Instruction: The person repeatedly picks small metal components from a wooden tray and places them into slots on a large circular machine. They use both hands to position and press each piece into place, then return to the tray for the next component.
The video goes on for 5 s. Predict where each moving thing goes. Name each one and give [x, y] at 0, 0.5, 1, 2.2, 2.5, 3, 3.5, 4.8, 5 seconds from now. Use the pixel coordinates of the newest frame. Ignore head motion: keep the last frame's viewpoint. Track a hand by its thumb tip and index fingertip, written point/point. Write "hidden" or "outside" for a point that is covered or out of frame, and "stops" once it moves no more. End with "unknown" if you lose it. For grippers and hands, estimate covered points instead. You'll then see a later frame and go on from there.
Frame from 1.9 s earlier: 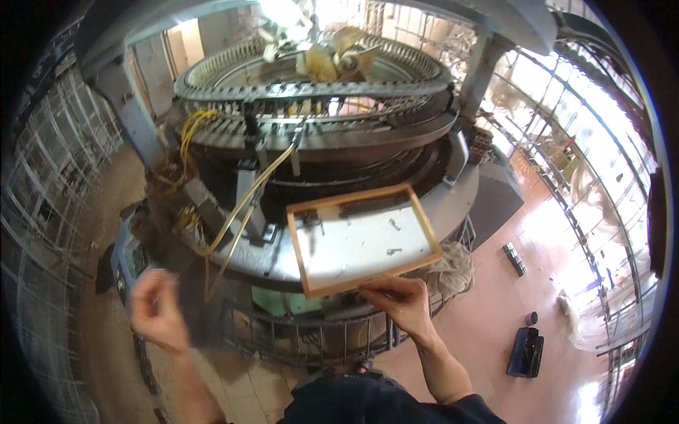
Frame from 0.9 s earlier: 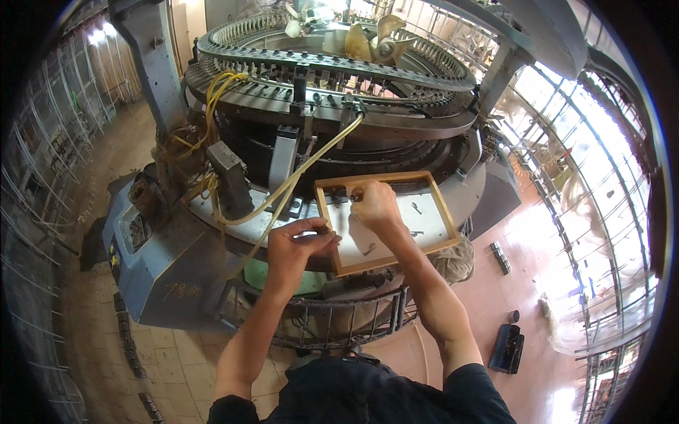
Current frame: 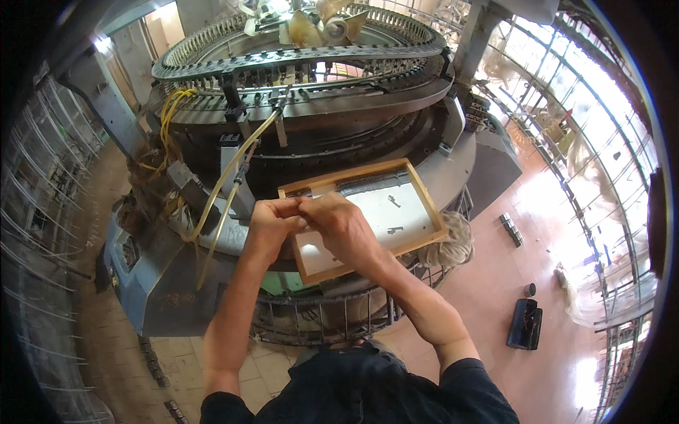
small stack of metal sinkers: [304, 212] [317, 216] [328, 182] [320, 86] hidden hidden hidden hidden hidden
left hand: [305, 217]/[309, 201] [325, 220]/[315, 201] [337, 198]/[326, 193] [307, 69]/[364, 43] [311, 82]/[375, 55] [311, 87]/[377, 60] [309, 91]/[376, 64] [317, 88]/[381, 60] [317, 89]/[382, 60]
right hand: [313, 217]/[308, 208] [339, 229]/[337, 210] [332, 192]/[328, 180] [320, 93]/[322, 88] [318, 97]/[319, 88] [311, 95]/[315, 79] [309, 100]/[320, 69] [311, 96]/[317, 64] [315, 96]/[319, 67]

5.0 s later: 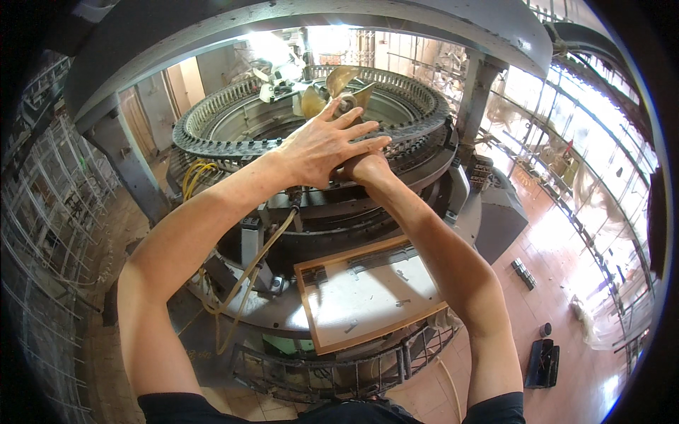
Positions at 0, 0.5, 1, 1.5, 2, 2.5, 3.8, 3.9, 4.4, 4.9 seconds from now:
right hand: [327, 174]/[331, 144] [329, 171]/[330, 142] [328, 173]/[330, 146] [327, 170]/[330, 142] [330, 172]/[335, 143] [332, 167]/[332, 144] [336, 172]/[339, 142] [336, 171]/[339, 141] [336, 169]/[341, 139] [337, 163]/[342, 136]

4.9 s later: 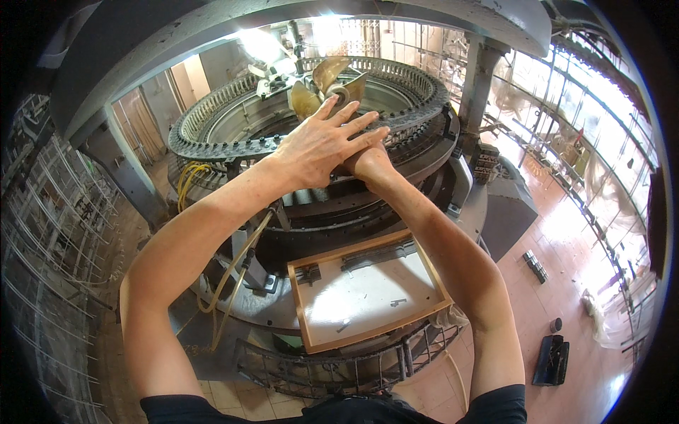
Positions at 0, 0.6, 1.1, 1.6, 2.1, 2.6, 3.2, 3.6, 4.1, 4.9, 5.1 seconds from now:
right hand: [330, 158]/[335, 130] [335, 164]/[337, 135] [332, 164]/[334, 135] [337, 158]/[336, 132] [352, 167]/[342, 166] [340, 180]/[337, 177] [339, 176]/[353, 181] [343, 178]/[354, 181] [354, 175]/[352, 175] [350, 169]/[362, 174] [354, 163]/[364, 167]

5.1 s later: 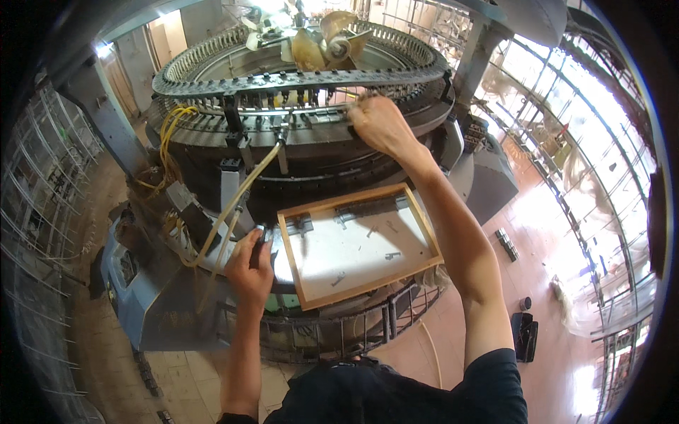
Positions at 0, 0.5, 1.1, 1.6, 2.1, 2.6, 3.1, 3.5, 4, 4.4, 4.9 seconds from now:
wooden tray with white base: [360, 246] [360, 246] [360, 246] [360, 246] [360, 246] [360, 241] [350, 273] [348, 275] [362, 244] [375, 238] [375, 238]
left hand: [266, 243]/[259, 232] [265, 244]/[258, 232] [320, 242]/[312, 229] [314, 236]/[303, 226] [313, 237]/[305, 223] [348, 306]/[351, 285] [319, 335]/[326, 320] [318, 337]/[324, 323] [350, 303]/[355, 290] [358, 283]/[354, 262] [310, 256]/[312, 250]
right hand: [355, 112]/[363, 118] [404, 240]/[402, 233] [355, 221]/[354, 212] [334, 222]/[335, 217] [344, 223]/[340, 221] [386, 185]/[383, 181] [342, 192]/[336, 184] [342, 180]/[336, 175] [414, 225]/[405, 215] [380, 253]/[377, 240] [331, 214]/[331, 207]

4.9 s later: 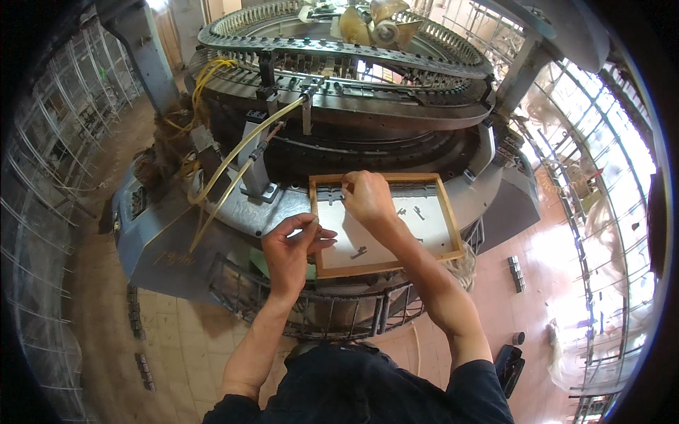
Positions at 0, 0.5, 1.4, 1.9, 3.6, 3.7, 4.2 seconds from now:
small stack of metal sinkers: [336, 194] [338, 192] [348, 194] [366, 200] [380, 84] [379, 84] [390, 94]
left hand: [316, 223]/[319, 218] [319, 218]/[319, 208] [343, 188]/[347, 180] [358, 205]/[351, 200] [372, 98]/[369, 92] [373, 98]/[369, 92] [370, 63]/[413, 47]
right hand: [347, 190]/[349, 183] [350, 188]/[352, 184] [351, 204]/[351, 186] [360, 215]/[363, 189] [378, 87]/[371, 81] [378, 88]/[371, 82] [380, 97]/[372, 90]

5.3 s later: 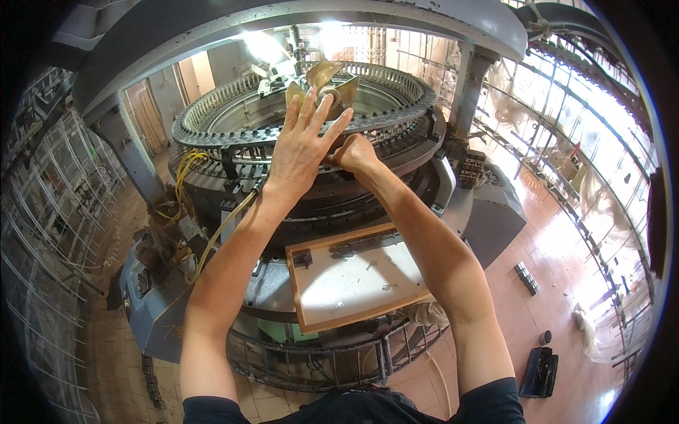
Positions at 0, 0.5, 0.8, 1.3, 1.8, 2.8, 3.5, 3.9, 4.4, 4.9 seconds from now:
right hand: [316, 159]/[325, 154] [320, 155]/[328, 151] [320, 155]/[331, 151] [322, 156]/[330, 149] [329, 152]/[334, 148] [338, 151]/[342, 150] [343, 154]/[342, 150] [343, 154]/[344, 150] [343, 156]/[338, 153] [340, 153]/[336, 149]

